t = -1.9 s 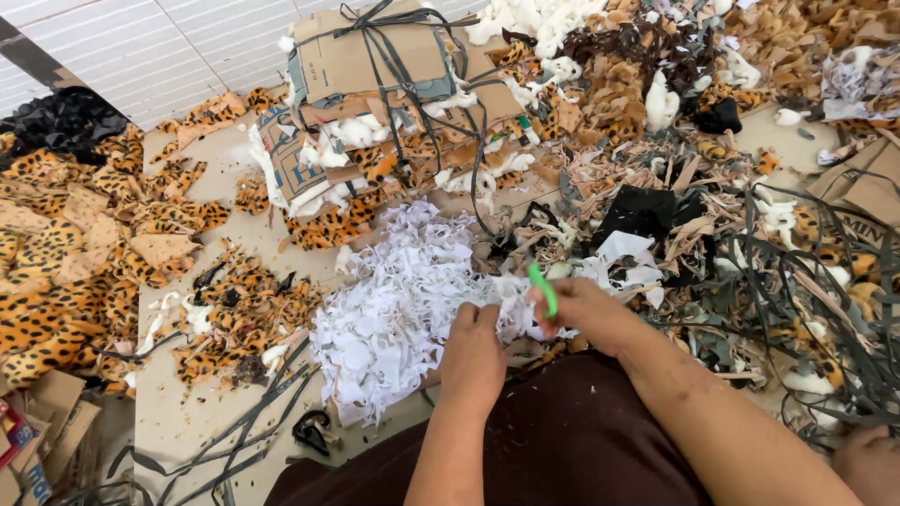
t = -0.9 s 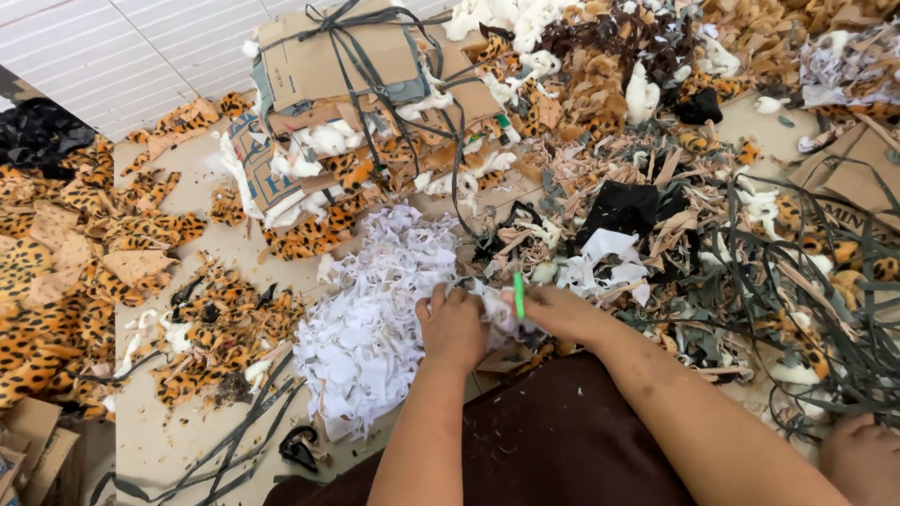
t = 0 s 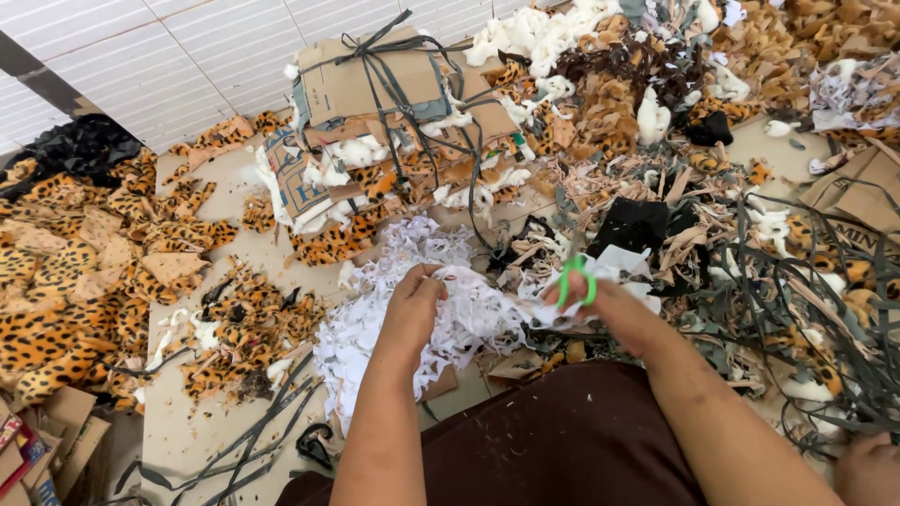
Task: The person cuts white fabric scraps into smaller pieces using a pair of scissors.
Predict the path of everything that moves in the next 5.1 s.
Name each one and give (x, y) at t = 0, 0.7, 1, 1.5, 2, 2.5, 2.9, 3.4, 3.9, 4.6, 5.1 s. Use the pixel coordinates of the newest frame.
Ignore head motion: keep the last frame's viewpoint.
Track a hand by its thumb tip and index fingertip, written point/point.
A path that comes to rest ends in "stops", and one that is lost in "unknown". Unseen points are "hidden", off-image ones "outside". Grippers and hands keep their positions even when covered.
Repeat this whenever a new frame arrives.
green-handled scissors: (577, 274) (536, 328) (524, 321) (528, 308) (525, 302) (554, 264) (588, 335) (621, 324) (589, 263) (533, 321) (548, 292)
bunch of white fabric scraps: (489, 304) (490, 316) (493, 325) (513, 322) (494, 323) (506, 331) (506, 331) (506, 331) (540, 305) (504, 307) (524, 313)
left hand: (436, 287)/(449, 280) (458, 299)/(471, 300) (487, 322)/(487, 310) (507, 309)/(509, 309) (474, 311)/(492, 310) (446, 408)/(422, 367) (474, 484)/(485, 452) (462, 482)/outside (551, 338)/(525, 303) (509, 305)/(512, 301) (504, 303)/(510, 295)
right hand: (570, 275)/(546, 302) (538, 335)/(530, 384) (527, 332)/(521, 363) (532, 323)/(528, 346) (527, 296)/(495, 329) (526, 283)/(536, 281) (563, 370)/(576, 357) (602, 348)/(599, 334) (567, 268)/(545, 291) (530, 329)/(524, 355) (537, 301)/(529, 317)

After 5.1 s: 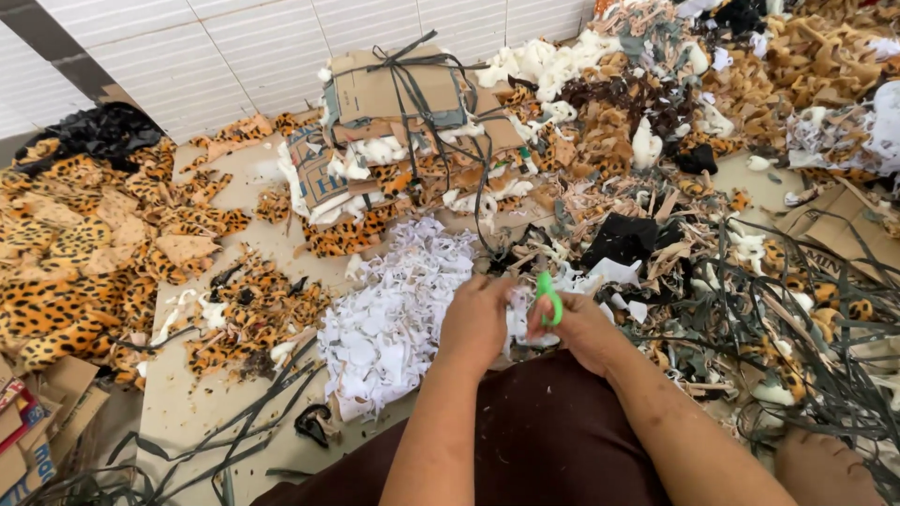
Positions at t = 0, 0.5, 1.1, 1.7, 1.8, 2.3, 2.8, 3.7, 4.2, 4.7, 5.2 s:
green-handled scissors: (547, 291) (558, 276) (594, 261) (526, 321) (526, 317) (537, 313) (540, 289) (553, 278) (524, 264) (543, 312) (527, 298)
bunch of white fabric scraps: (522, 315) (495, 311) (539, 301) (495, 315) (499, 319) (515, 322) (496, 282) (491, 313) (523, 316) (492, 315) (502, 294)
left hand: (508, 296)/(514, 290) (436, 248)/(454, 230) (522, 321)/(522, 316) (482, 283)/(491, 289) (495, 289)/(499, 297) (514, 308)/(520, 309) (504, 268)/(512, 244) (440, 290)/(431, 283) (527, 339)/(487, 274) (478, 297)/(470, 296) (504, 307)/(491, 287)
right hand: (537, 299)/(528, 314) (554, 277)/(523, 294) (590, 269)/(555, 276) (516, 330)/(518, 360) (519, 328)/(514, 359) (522, 329)/(529, 343) (554, 293)/(501, 314) (559, 283)/(529, 310) (509, 283)/(504, 285) (526, 314)/(528, 338) (537, 301)/(515, 333)

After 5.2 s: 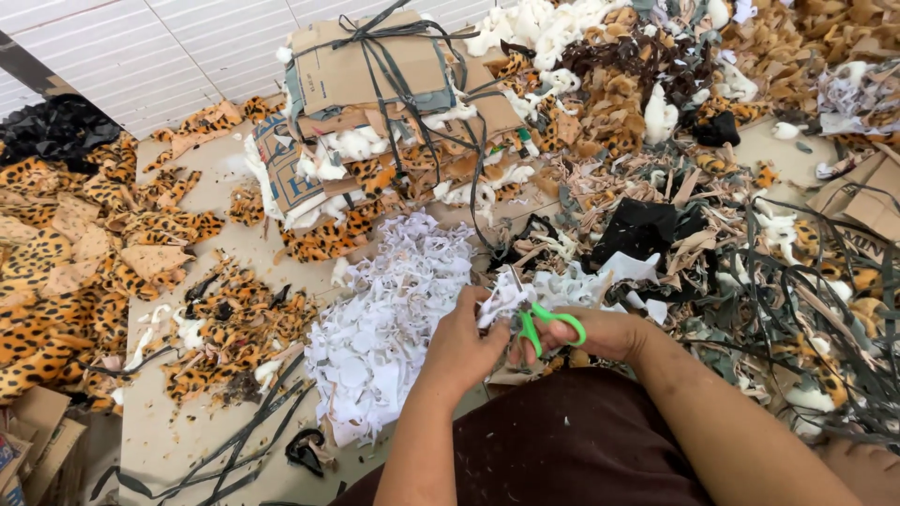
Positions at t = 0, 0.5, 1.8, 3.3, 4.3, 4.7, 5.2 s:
green-handled scissors: (534, 315) (530, 314) (509, 357) (516, 325) (587, 255) (611, 247) (578, 252)
bunch of white fabric scraps: (505, 299) (514, 294) (458, 313) (493, 332) (481, 321) (558, 305) (546, 283)
left hand: (508, 328)/(493, 300) (505, 320)/(508, 317) (442, 316)/(419, 302) (484, 347)/(493, 317) (468, 334)/(463, 313) (458, 307)/(436, 263) (442, 309)/(411, 273)
right hand: (548, 322)/(523, 352) (532, 315)/(500, 346) (505, 385)/(537, 378) (527, 348)/(521, 370) (578, 246)/(550, 274) (596, 240)/(575, 263) (565, 249)/(546, 270)

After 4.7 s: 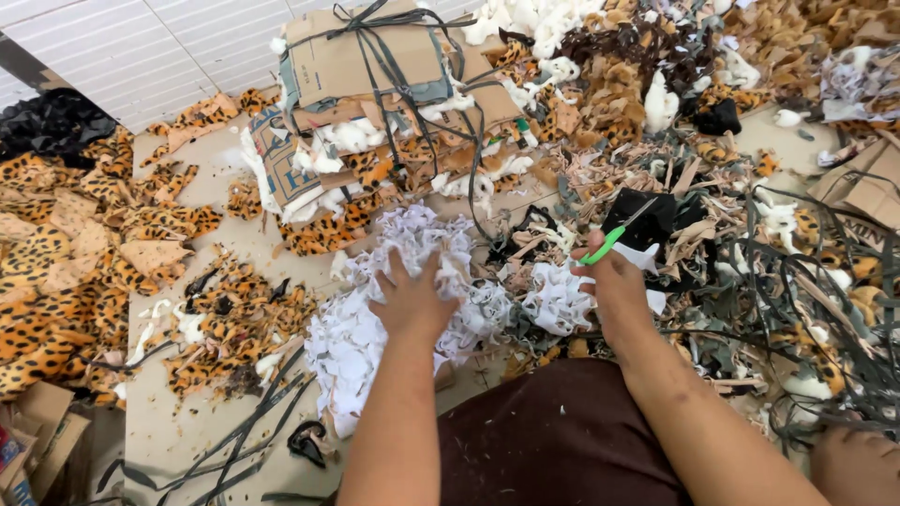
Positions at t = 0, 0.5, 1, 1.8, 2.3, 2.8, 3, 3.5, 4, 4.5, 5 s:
green-handled scissors: (610, 239) (577, 245) (592, 249) (559, 282) (513, 317) (513, 313) (516, 312) (509, 315) (517, 320) (512, 312) (516, 308)
bunch of white fabric scraps: (557, 298) (545, 276) (495, 300) (477, 297) (479, 296) (483, 279) (489, 279) (478, 286) (489, 290) (492, 292) (502, 288)
left hand: (458, 301)/(435, 257) (441, 304)/(410, 268) (465, 278)/(467, 266) (426, 274)/(432, 287) (459, 287)/(478, 291) (452, 278)/(467, 282) (461, 281)/(472, 287) (446, 279)/(457, 282) (451, 284)/(459, 288) (474, 294)/(475, 302) (482, 300)/(485, 309)
right hand: (595, 232)/(574, 255) (563, 241)/(545, 263) (582, 251)/(552, 264) (555, 278)/(523, 315) (530, 327)/(494, 366) (508, 341)/(509, 352) (515, 327)/(509, 347) (507, 344)/(517, 355) (516, 339)/(509, 359) (511, 337)/(511, 340) (513, 331)/(505, 337)

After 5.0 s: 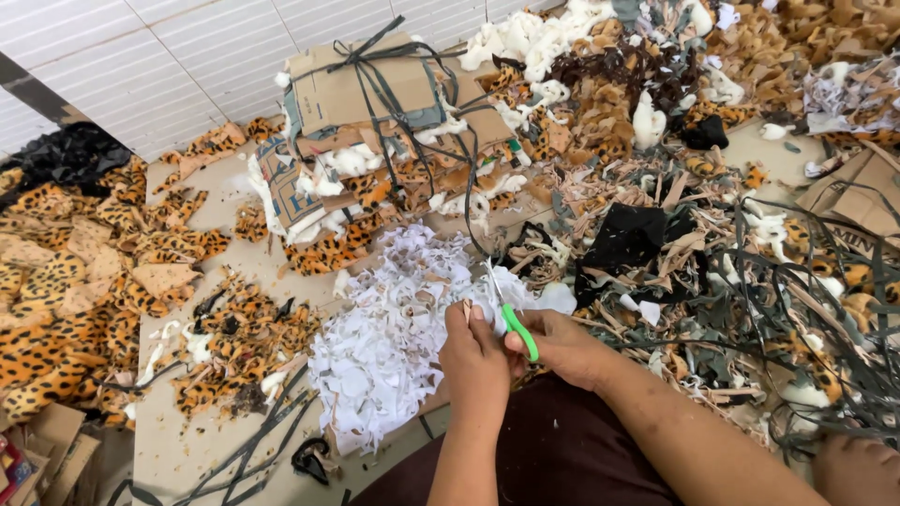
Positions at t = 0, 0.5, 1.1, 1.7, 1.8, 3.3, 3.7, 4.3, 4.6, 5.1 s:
green-handled scissors: (510, 319) (521, 299) (503, 365) (500, 361) (500, 359) (528, 280) (554, 267) (549, 294) (507, 325) (510, 319)
bunch of white fabric scraps: (495, 299) (494, 307) (437, 312) (435, 278) (446, 282) (435, 290) (500, 309) (487, 323) (483, 317) (498, 324)
left hand: (476, 311)/(480, 321) (466, 320)/(471, 329) (386, 270)/(402, 270) (398, 258)/(408, 248) (412, 264)/(422, 257) (338, 273)/(355, 254) (428, 354)/(399, 318) (461, 312)/(457, 299) (489, 332)/(487, 313) (485, 331)/(493, 305)
right hand: (507, 341)/(501, 348) (509, 314)/(508, 312) (506, 394)/(511, 402) (519, 383)/(485, 397) (513, 375)/(476, 391) (529, 278)/(492, 306) (535, 289)/(521, 282) (544, 296)/(522, 330) (515, 323)/(495, 370) (509, 340)/(514, 362)

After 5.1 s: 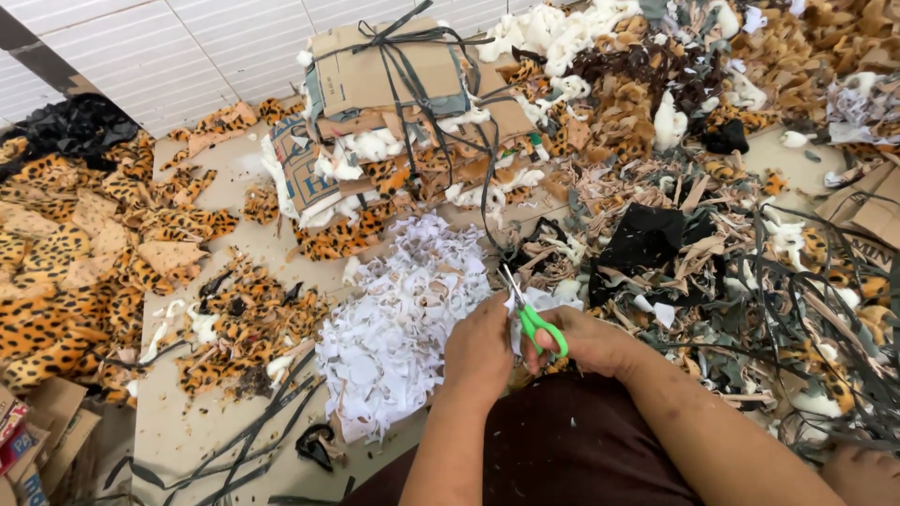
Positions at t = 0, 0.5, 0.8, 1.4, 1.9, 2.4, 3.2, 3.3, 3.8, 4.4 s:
green-handled scissors: (529, 316) (540, 299) (600, 260) (608, 250) (507, 369) (511, 341) (518, 320) (519, 320) (548, 289) (530, 287)
bunch of white fabric scraps: (515, 320) (503, 319) (537, 295) (527, 299) (469, 307) (472, 306) (482, 301) (485, 305) (466, 303) (447, 316)
left hand: (502, 327)/(510, 301) (502, 333)/(499, 303) (459, 300)/(433, 246) (504, 312)/(508, 319) (415, 298)/(450, 264) (471, 302)/(480, 268) (497, 297)/(540, 305) (501, 305)/(494, 266) (453, 296)/(476, 293) (360, 309)/(414, 323)
right hand: (529, 337)/(530, 360) (542, 303)/(513, 329) (618, 264)/(556, 291) (595, 263)/(564, 267) (521, 386)/(497, 418) (527, 361)/(495, 385) (515, 348)/(520, 366) (521, 345)/(515, 334) (528, 301)/(521, 309) (523, 301)/(507, 320)

